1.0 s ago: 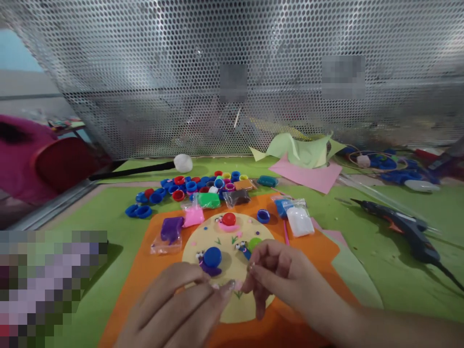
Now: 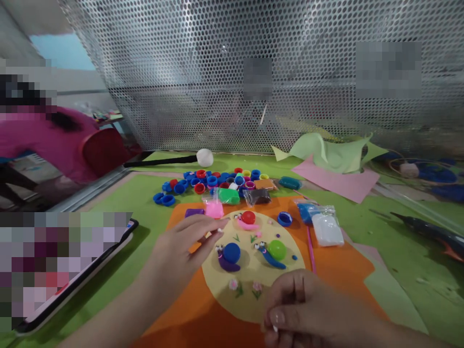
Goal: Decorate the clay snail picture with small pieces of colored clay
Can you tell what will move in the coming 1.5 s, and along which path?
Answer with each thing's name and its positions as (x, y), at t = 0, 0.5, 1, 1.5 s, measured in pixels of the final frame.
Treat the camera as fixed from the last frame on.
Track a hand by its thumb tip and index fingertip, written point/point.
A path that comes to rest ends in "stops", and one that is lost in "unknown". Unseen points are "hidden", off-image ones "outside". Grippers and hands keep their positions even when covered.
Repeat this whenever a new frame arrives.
right hand: (265, 322)/(268, 328) (266, 331)/(267, 326) outside/(259, 345) (263, 346)/(254, 330)

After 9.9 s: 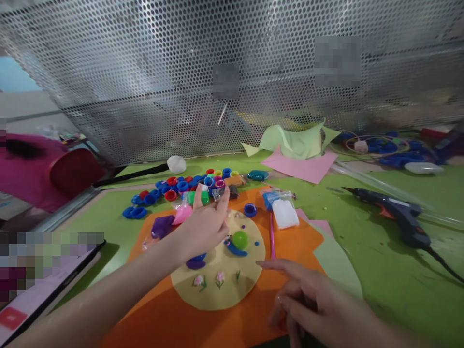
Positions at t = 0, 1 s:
left hand: (225, 218)/(234, 188) (169, 253)/(182, 225)
right hand: (273, 301)/(257, 270) (282, 200)/(282, 197)

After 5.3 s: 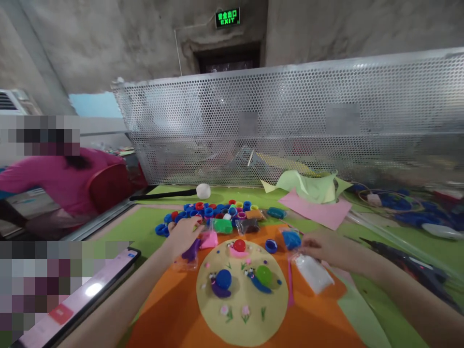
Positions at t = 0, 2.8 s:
bag of pink clay: (209, 239) (263, 303)
bag of white clay: (314, 273) (304, 261)
right hand: (298, 246)/(310, 259) (265, 307)/(261, 276)

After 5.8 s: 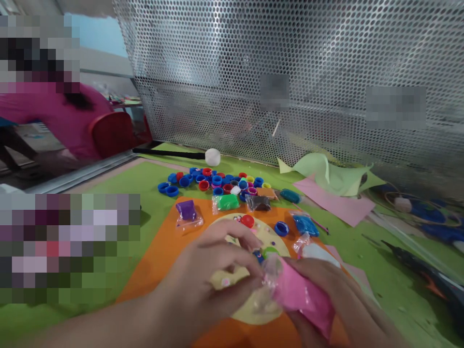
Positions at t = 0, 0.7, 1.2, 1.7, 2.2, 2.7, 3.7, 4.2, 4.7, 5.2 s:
bag of pink clay: (301, 294) (308, 261) (300, 252) (299, 244) (285, 250) (283, 270) (304, 231) (303, 222) (301, 223) (300, 225)
small piece of pink clay: hidden hidden hidden hidden hidden hidden (248, 227) (247, 249) (251, 243) (246, 257)
left hand: (250, 268)/(258, 280) (246, 223)/(240, 245) unknown
right hand: (304, 296)/(293, 263) (308, 270)/(303, 244) (296, 260)/(295, 233) (296, 253)/(294, 229) (286, 256)/(282, 236) (284, 274)/(275, 257) (299, 238)/(299, 221) (298, 225)/(299, 214) (296, 228)/(298, 217) (295, 230)/(296, 218)

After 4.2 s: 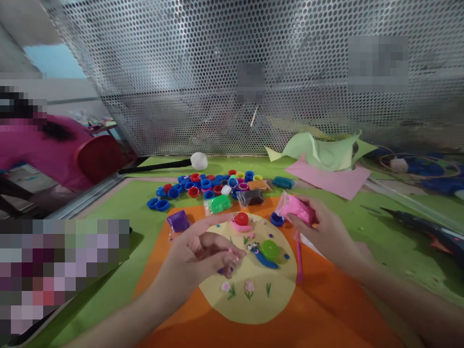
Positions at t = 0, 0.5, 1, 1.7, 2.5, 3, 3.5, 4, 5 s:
small piece of pink clay: (233, 254) (237, 247) (234, 262) (239, 262) (241, 268) (242, 271) (252, 287) hidden hidden
left hand: (235, 251)/(234, 220) (235, 252)/(252, 236) (233, 259)/(243, 270) (244, 266)/(249, 264) (245, 266)/(245, 277) (240, 268)/(236, 294) (257, 288)/(251, 293) (270, 292)/(260, 304) unknown

